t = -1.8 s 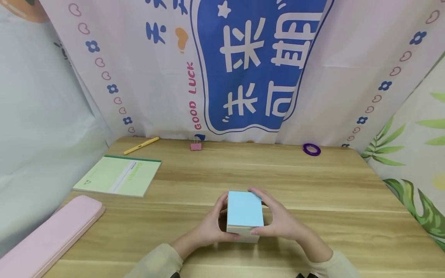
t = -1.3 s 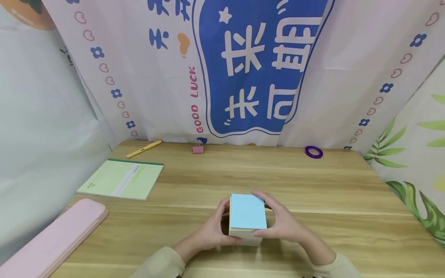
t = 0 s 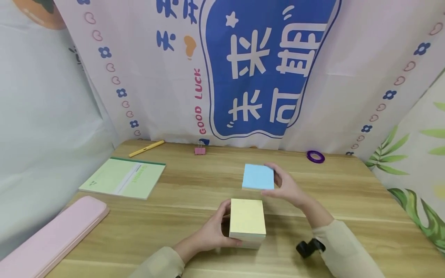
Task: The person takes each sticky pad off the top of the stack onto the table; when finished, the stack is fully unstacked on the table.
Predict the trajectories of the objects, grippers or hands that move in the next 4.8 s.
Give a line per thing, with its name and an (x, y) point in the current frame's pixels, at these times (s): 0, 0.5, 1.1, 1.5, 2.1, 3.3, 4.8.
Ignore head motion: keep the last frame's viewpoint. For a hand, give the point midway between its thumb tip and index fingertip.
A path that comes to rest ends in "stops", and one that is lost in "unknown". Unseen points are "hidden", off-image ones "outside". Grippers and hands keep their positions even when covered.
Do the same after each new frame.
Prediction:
blue sticky pad: (258, 177) (242, 158) (230, 165) stops
yellow sticky pad: (248, 216) (248, 216) (248, 216) (248, 216) (248, 216) (250, 213) (268, 168)
right hand: (256, 177) (240, 157) (228, 163) (230, 163) (237, 163) (247, 213) (267, 169)

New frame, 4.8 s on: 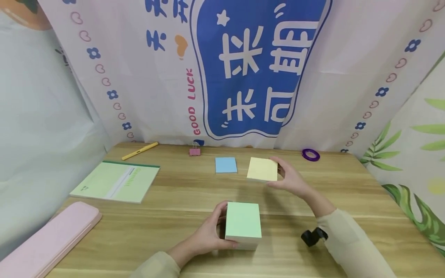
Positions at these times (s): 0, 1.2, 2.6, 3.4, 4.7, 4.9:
green sticky pad: (243, 219) (243, 219) (243, 219) (247, 221) (292, 168) (292, 166)
right hand: (262, 170) (254, 165) (247, 208) (246, 220) (292, 168) (292, 166)

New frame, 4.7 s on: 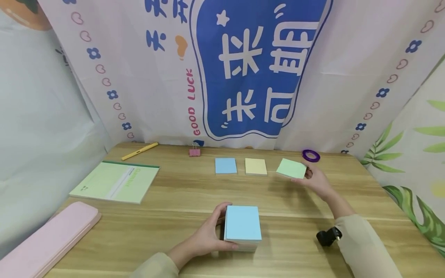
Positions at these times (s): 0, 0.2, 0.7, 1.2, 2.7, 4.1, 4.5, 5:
blue sticky pad: (243, 222) (243, 222) (243, 222) (243, 222) (244, 220) (284, 195) (312, 174) (322, 173)
right hand: (291, 169) (292, 167) (284, 169) (289, 169) (240, 217) (284, 197) (313, 176) (321, 174)

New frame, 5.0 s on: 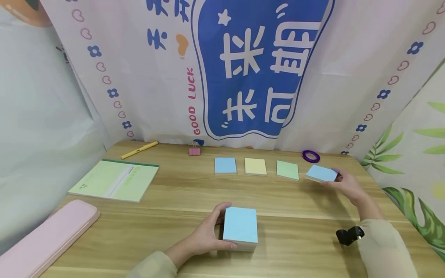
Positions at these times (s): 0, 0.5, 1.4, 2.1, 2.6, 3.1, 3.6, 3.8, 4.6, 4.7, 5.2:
blue sticky pad: (241, 225) (241, 225) (241, 225) (241, 225) (241, 225) (242, 224) (248, 225) (253, 223) (244, 184) (239, 184) (229, 189)
right hand: (321, 175) (316, 176) (322, 168) (282, 178) (249, 215) (241, 222) (247, 225) (252, 224) (244, 184) (238, 184) (228, 186)

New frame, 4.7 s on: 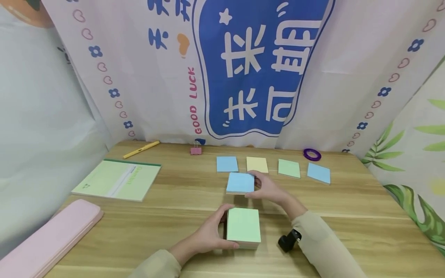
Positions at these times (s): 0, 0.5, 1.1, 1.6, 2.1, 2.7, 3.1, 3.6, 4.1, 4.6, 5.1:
blue sticky pad: (241, 183) (231, 188) stops
green sticky pad: (243, 225) (243, 225) (243, 225) (243, 225) (244, 223) (245, 225) (258, 223) (267, 199) (263, 190) stops
right hand: (240, 183) (230, 185) (232, 183) (244, 196) (243, 220) (244, 224) (255, 222) (266, 199) (261, 191) (261, 189) (267, 188)

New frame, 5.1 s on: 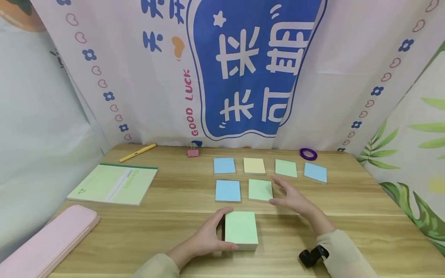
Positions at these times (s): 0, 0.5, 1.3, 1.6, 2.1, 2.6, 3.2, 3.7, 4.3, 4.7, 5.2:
green sticky pad: (241, 228) (241, 228) (241, 227) (245, 227) (264, 223) (293, 198) (292, 194) stops
right hand: (264, 189) (246, 227) (241, 225) (244, 225) (263, 222) (292, 199) (292, 193) (293, 189) (256, 210) (241, 226) (245, 226)

